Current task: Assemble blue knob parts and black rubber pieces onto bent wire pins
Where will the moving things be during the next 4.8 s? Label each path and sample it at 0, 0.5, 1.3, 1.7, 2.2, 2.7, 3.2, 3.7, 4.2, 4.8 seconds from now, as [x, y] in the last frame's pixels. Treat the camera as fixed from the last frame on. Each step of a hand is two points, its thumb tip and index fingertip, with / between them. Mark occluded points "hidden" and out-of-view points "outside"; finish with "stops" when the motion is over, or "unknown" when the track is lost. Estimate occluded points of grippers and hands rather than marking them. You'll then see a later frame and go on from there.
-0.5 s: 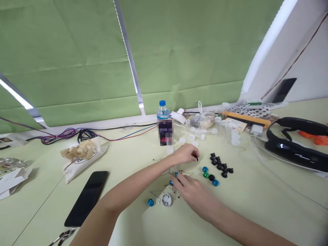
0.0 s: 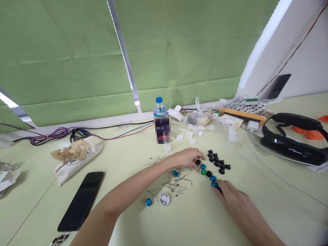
black round knob: [198, 162] hidden hidden [193, 149] [193, 149] [193, 149] [193, 149] [193, 149] [193, 149] [185, 153]
small clear plastic vial: [168, 144] [168, 144] [168, 144] [168, 144] [168, 144] [168, 144] [168, 144] [168, 144] [164, 138] [128, 160]
blue metal knob: [203, 167] [203, 166] [196, 153] stops
green metal knob: [203, 172] [206, 171] [198, 156] stops
black round knob: [209, 174] [208, 174] [199, 159] stops
blue metal knob: [213, 178] [209, 171] [204, 162] stops
blue metal knob: [148, 202] [148, 202] [148, 202] [148, 202] [148, 202] [178, 202] [214, 179] [213, 181] [211, 182] [210, 182]
blue metal knob: [176, 173] [176, 173] [176, 173] [176, 173] [176, 172] [197, 173] [215, 176] stops
blue metal knob: [215, 184] hidden hidden [208, 171] stops
left hand: [199, 170]/[205, 162] [205, 172]/[207, 170] [195, 154]/[200, 150] [172, 159]/[176, 157] [146, 204]/[147, 201] [178, 204]/[176, 204] [203, 186]/[205, 187] [209, 181]/[208, 177] [171, 142]/[164, 133] [129, 156]/[124, 152]
right hand: [216, 188]/[219, 187] [207, 175]/[212, 174] [200, 161]/[209, 159] [209, 172]/[210, 175] [179, 175]/[179, 175] [198, 174]/[196, 173] [218, 181]/[215, 177] [223, 174]/[219, 167] [192, 170]/[188, 169] [196, 147]/[198, 148]

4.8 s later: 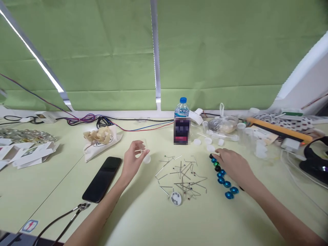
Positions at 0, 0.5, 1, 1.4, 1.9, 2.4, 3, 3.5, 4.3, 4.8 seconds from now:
white cap holding tiny screws: [176, 198] [176, 198] [176, 198] [176, 198] [176, 198] [176, 198] [168, 191] [164, 189] hidden hidden
black round knob: [203, 158] [195, 160] [185, 189] [174, 219] stops
small clear plastic vial: [146, 153] [143, 160] stops
blue metal knob: [213, 160] [213, 160] [213, 160] [213, 160] [213, 160] [213, 160] [213, 161] [188, 180] [173, 203] [175, 199]
left hand: [148, 150]/[144, 144] [146, 159]/[135, 145] [162, 186]/[162, 189] [163, 190]/[160, 194] [179, 197]/[181, 198] [183, 208]/[181, 191] [172, 204]/[167, 193] [168, 203]/[162, 190] [171, 202]/[172, 201] [176, 199]/[175, 198]
right hand: [216, 154]/[217, 157] [198, 163]/[195, 160] [172, 227]/[174, 217] [193, 193]/[186, 191] [190, 198]/[180, 188] [214, 166]/[212, 166] [213, 157]/[214, 162] [195, 178]/[191, 180] [188, 201]/[186, 204] [191, 196]/[187, 198]

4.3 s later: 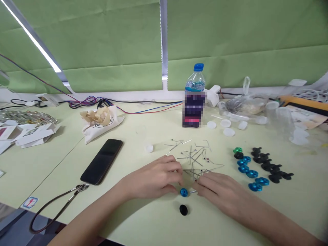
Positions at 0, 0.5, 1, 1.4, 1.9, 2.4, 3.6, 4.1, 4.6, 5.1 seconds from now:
white cap holding tiny screws: hidden hidden hidden hidden hidden hidden [167, 175] [181, 178] [184, 179] [184, 178]
black round knob: [183, 210] [183, 210] [183, 210] [188, 207] stops
blue metal knob: [184, 193] [186, 188] [186, 181] [186, 181] [186, 181] [186, 181] [226, 150] stops
bent wire pin with blue bead: hidden [198, 173] [215, 170] [205, 203] [201, 200] stops
left hand: [181, 191]/[182, 190] [186, 187]/[184, 186] [190, 220]/[178, 199] [198, 221]/[186, 203] [198, 220]/[189, 202] [191, 222]/[185, 193] [165, 182]/[166, 177] [182, 185]/[181, 180] [184, 182]/[188, 178] [185, 183]/[189, 177]
right hand: [203, 191]/[199, 194] [205, 185]/[200, 187] [217, 168]/[216, 171] [210, 197]/[212, 205] [206, 191]/[205, 199] [206, 185]/[203, 189] [225, 150]/[224, 148] [203, 176]/[193, 174] [202, 177]/[196, 180] [202, 180]/[196, 185]

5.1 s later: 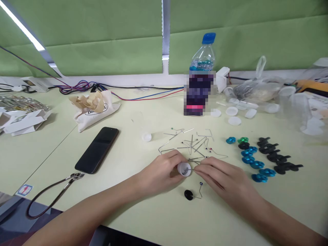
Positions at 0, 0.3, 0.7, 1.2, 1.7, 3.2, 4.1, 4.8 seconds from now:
black round knob: [189, 195] [189, 195] [189, 195] [189, 195] [189, 195] [189, 195] [184, 163] [187, 167]
bent wire pin with blue bead: [200, 191] [200, 191] [200, 191] [200, 191] [200, 191] [200, 191] [185, 148] [189, 152]
thin metal screwdriver: [193, 169] [193, 170] [193, 170] [194, 168] [201, 164] [212, 156] [202, 167] [197, 170]
left hand: [185, 174]/[190, 168] [185, 174]/[189, 168] [187, 174]/[191, 168] [190, 175]/[192, 166] [187, 174]/[189, 166] [195, 215]/[193, 192] [186, 167]/[194, 158] [191, 177]/[190, 166]
right hand: [203, 170]/[197, 175] [204, 170]/[197, 175] [203, 172]/[195, 175] [202, 168]/[197, 171] [202, 164]/[203, 168] [213, 155]/[216, 160] [213, 176]/[214, 176] [210, 178]/[206, 180]

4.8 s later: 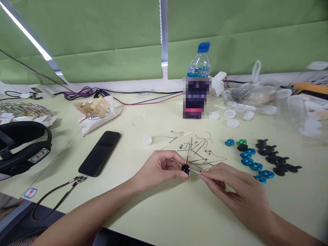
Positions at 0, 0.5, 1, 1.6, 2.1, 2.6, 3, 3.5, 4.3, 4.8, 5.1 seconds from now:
bent wire pin with blue bead: [188, 154] [188, 157] [186, 160] [182, 162] [179, 156] [178, 154] [179, 155] [182, 156] [182, 156] [184, 160] [187, 160]
thin metal screwdriver: [196, 172] [196, 173] [196, 176] [193, 177] [193, 162] [196, 173] [196, 176] [198, 177] [196, 178] [197, 176] [196, 173]
left hand: [190, 178]/[189, 168] [189, 175]/[188, 171] [188, 176]/[192, 173] [189, 178]/[193, 175] [188, 173]/[190, 176] [187, 171]/[187, 176] [188, 174]/[191, 176] [188, 178]/[190, 177] [187, 177]/[189, 176] [189, 178]/[190, 175] [189, 180]/[191, 175]
right hand: [209, 180]/[204, 182] [212, 184]/[201, 183] [221, 195]/[200, 185] [199, 177]/[203, 189] [202, 175]/[196, 170] [210, 182]/[203, 179] [216, 189]/[206, 183] [217, 189]/[208, 186] [212, 189]/[207, 189] [210, 178]/[217, 194] [210, 174]/[211, 187]

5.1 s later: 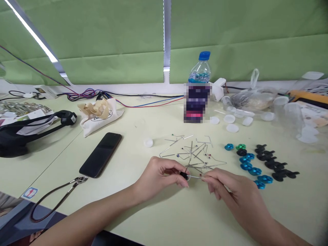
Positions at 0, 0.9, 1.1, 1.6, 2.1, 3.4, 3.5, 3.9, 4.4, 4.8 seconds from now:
black round knob: [183, 176] [190, 190] [188, 184] [187, 178] [188, 184] [187, 181] [186, 179] [182, 177] [181, 171] [181, 171]
bent wire pin with blue bead: [188, 163] hidden hidden [188, 158] [190, 164] [187, 162] [187, 162] [182, 165] [181, 156] [184, 161]
thin metal screwdriver: [196, 176] [205, 179] [201, 178] [196, 177] [197, 183] [195, 181] [194, 180] [196, 177] [195, 169] [194, 173]
left hand: [190, 183]/[191, 178] [199, 205]/[189, 191] [197, 201]/[187, 187] [190, 178]/[195, 175] [191, 180]/[197, 182] [193, 184]/[194, 180] [192, 183]/[194, 179] [192, 182]/[196, 182] [189, 175]/[189, 178] [190, 177]/[191, 176]
right hand: [210, 177]/[210, 190] [210, 180]/[200, 185] [211, 184]/[201, 183] [224, 193]/[208, 187] [234, 213]/[207, 196] [229, 222]/[206, 199] [225, 211]/[203, 194] [204, 183]/[199, 194] [212, 178]/[203, 176] [202, 178]/[196, 177]

